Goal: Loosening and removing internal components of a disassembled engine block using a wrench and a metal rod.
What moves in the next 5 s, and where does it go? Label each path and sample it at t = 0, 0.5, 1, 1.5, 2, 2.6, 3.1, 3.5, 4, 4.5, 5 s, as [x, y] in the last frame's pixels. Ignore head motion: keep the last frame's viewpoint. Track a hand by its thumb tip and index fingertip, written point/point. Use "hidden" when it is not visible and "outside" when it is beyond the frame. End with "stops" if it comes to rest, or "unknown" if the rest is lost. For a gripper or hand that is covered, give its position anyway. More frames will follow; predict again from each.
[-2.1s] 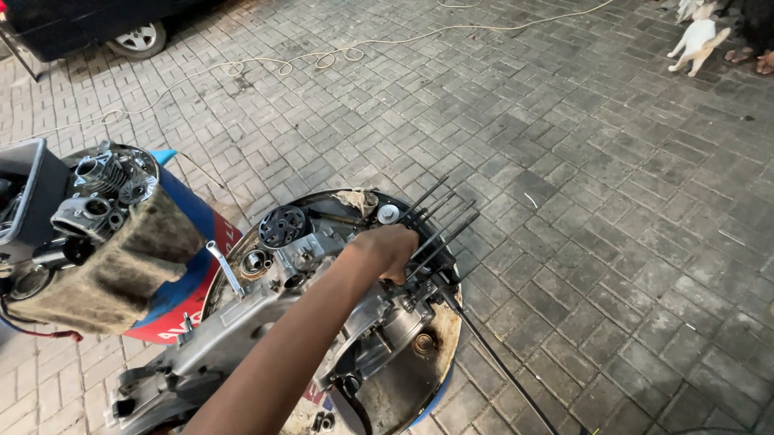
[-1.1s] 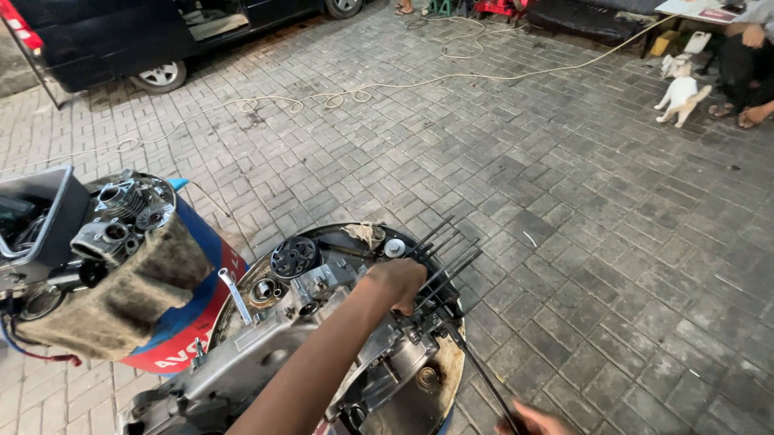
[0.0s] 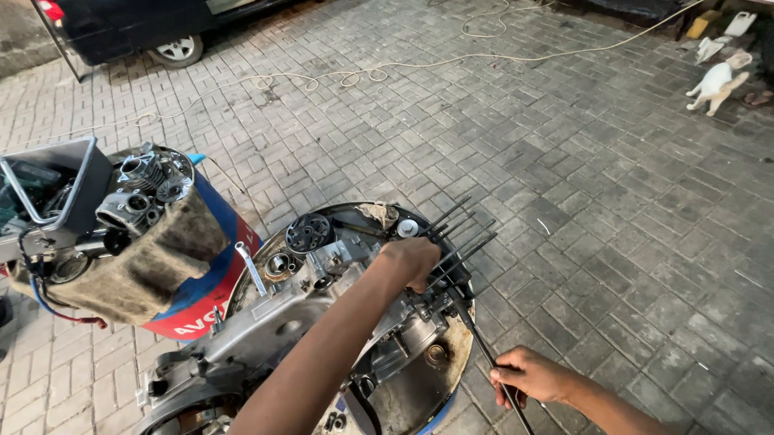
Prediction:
black T-handle socket wrench: [498, 372] [504, 377] [506, 376] [509, 389] [509, 391] [505, 387] [520, 391] [514, 398] [521, 388] stops
right hand: [490, 374]/[498, 388] [488, 349]/[488, 377] [488, 348]/[489, 372] [489, 352]/[479, 359] [488, 364]/[470, 355] [486, 368]/[486, 356] [501, 363]/[481, 367] [492, 363]/[477, 365] [494, 365]/[497, 381] [505, 369]/[480, 358] [501, 369]/[496, 351]

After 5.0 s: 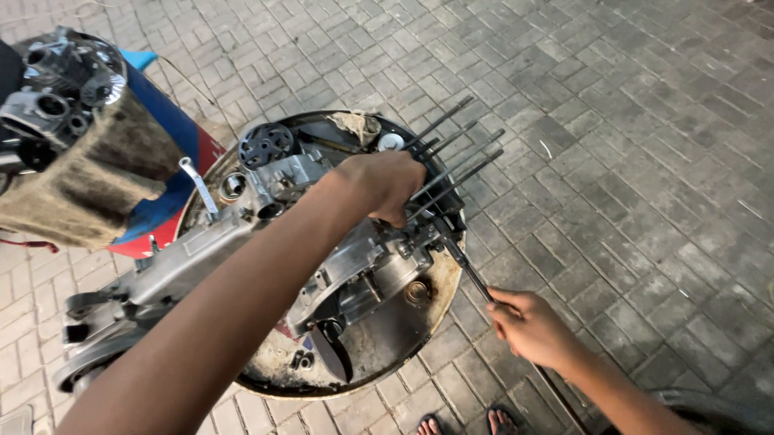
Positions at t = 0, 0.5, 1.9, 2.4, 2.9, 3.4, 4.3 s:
black T-handle socket wrench: [513, 331] [501, 341] [514, 322] [519, 325] [492, 327] [493, 325] [487, 310]
left hand: [402, 227]/[387, 213] [408, 215]/[400, 205] [409, 214]/[396, 210] [409, 216]/[396, 210] [409, 213]/[399, 207] [411, 214]/[404, 206] [409, 213]/[397, 208]
right hand: [491, 309]/[487, 287] [482, 329]/[487, 322] [477, 305]/[486, 308] [475, 289]/[479, 287] [461, 280]/[458, 285] [466, 286]/[466, 280] [448, 242]/[445, 253]

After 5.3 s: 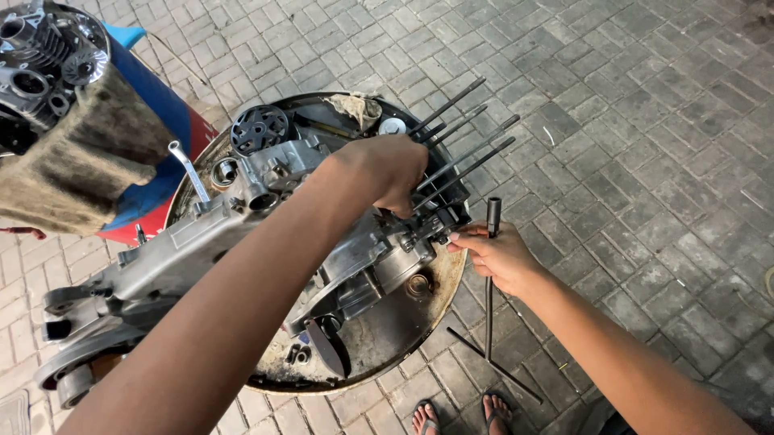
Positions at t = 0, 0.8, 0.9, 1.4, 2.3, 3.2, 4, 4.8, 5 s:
black T-handle socket wrench: [490, 290] [496, 294] [491, 289] [493, 290] [498, 270] [494, 231] [478, 239] [620, 344] [660, 285]
silver offset ring wrench: hidden hidden hidden hidden hidden hidden [391, 170] [391, 156] [420, 113]
metal bolt: [449, 239] [446, 240] [444, 240] [447, 240] [472, 212] hidden hidden [632, 270] [635, 198]
left hand: [407, 212]/[387, 196] [396, 212]/[388, 198] [414, 213]/[396, 198] [417, 212]/[403, 192] [413, 235]/[391, 195] [415, 231]/[393, 197] [376, 193]/[380, 177] [381, 192]/[370, 178] [426, 163]/[413, 147]
right hand: [453, 237]/[453, 237] [451, 234]/[450, 242] [449, 238]/[454, 237] [447, 239]/[450, 244] [475, 219]/[468, 227] [439, 207]/[449, 199] [448, 202]/[452, 217] [636, 273]/[637, 302] [637, 210]/[652, 237]

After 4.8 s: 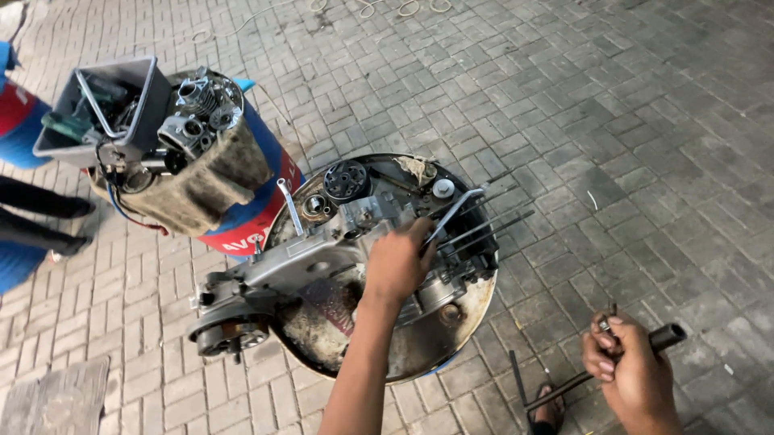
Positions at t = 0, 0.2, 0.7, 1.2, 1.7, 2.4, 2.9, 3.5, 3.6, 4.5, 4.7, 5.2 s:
black T-handle socket wrench: [595, 371] [617, 328] [647, 173] [606, 91] [522, 37] [439, 51] [409, 58] [402, 18] [409, 22] [468, 75] [476, 77] [461, 79]
silver offset ring wrench: [445, 219] [469, 196] [610, 158] [488, 137] [393, 173] [396, 150] stops
metal bolt: [608, 319] [606, 267] [614, 140] [585, 63] [499, 16] [417, 61] [396, 81] [411, 38] [419, 41] [469, 95] [478, 97] [457, 99]
left hand: [436, 241]/[430, 232] [467, 229]/[460, 219] [633, 179]/[631, 200] [508, 143]/[498, 141] [412, 178]/[408, 180] [444, 35]/[428, 43] [409, 51]/[407, 56] [416, 32]/[411, 36] [425, 35]/[418, 40] [479, 91]/[467, 107] [481, 95]/[472, 106] [463, 97]/[456, 101]
right hand: [611, 321]/[610, 343] [606, 275]/[617, 295] [619, 142]/[616, 165] [591, 69]/[591, 84] [502, 17]/[517, 25] [417, 60]/[432, 61] [396, 76]/[404, 66] [408, 33]/[417, 44] [417, 36]/[427, 46] [465, 93]/[475, 94] [476, 95]/[488, 100] [457, 100]/[469, 100]

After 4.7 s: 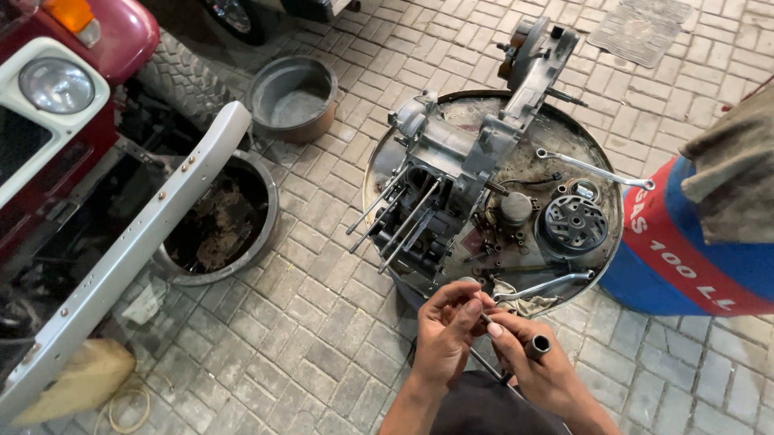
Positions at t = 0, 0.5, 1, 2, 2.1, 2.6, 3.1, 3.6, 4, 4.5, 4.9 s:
black T-handle socket wrench: [518, 366] [534, 346] [542, 303] [513, 305] [516, 308] [526, 311] [528, 314] [530, 313] [532, 310] [535, 309] [564, 309]
metal bolt: [486, 318] [507, 294] [510, 242] [483, 249] [487, 250] [501, 253] [502, 254] [504, 253] [508, 251] [511, 250] [540, 253]
left hand: [477, 304]/[479, 288] [496, 283]/[502, 276] [458, 255]/[467, 252] [436, 233]/[415, 244] [435, 234]/[417, 248] [411, 237]/[405, 244] [430, 238]/[425, 231] [405, 235]/[410, 237] [421, 242]/[410, 248] [420, 244]/[412, 228] [468, 266]/[468, 260]
right hand: [493, 327]/[478, 343] [510, 300]/[499, 321] [525, 248]/[507, 255] [491, 255]/[480, 270] [494, 257]/[483, 273] [507, 262]/[499, 275] [515, 266]/[498, 269] [515, 262]/[496, 264] [519, 261]/[500, 263] [521, 260]/[508, 262] [552, 260]/[535, 263]

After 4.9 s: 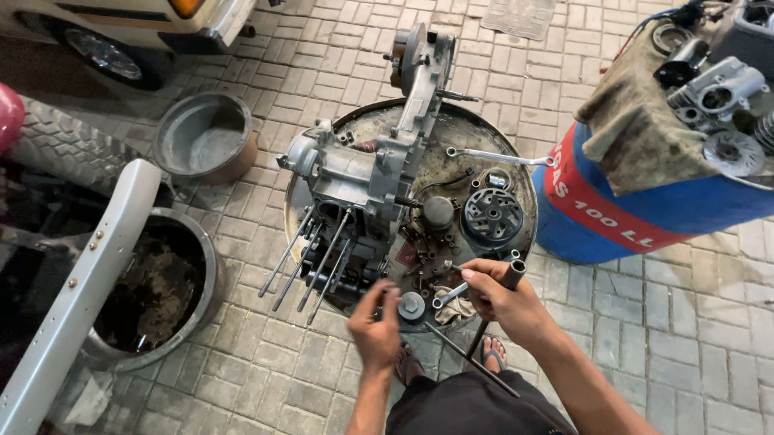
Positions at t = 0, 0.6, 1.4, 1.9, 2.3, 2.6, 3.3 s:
black T-handle socket wrench: [487, 318] [545, 326] [554, 342] [546, 342] [544, 338] [534, 336] [534, 331]
metal bolt: [455, 267] [500, 275] [506, 304] [503, 305] [498, 299] [490, 300] [486, 292]
left hand: [397, 291]/[396, 285] [462, 273]/[450, 258] [494, 306]/[492, 286] [497, 304]/[504, 297] [506, 309]/[499, 290] [494, 305]/[497, 300] [493, 298]/[491, 287]
right hand: [466, 272]/[453, 278] [513, 283]/[497, 288] [515, 306]/[506, 323] [509, 308]/[500, 324] [504, 304]/[495, 319] [497, 301]/[481, 312] [496, 293]/[487, 294]

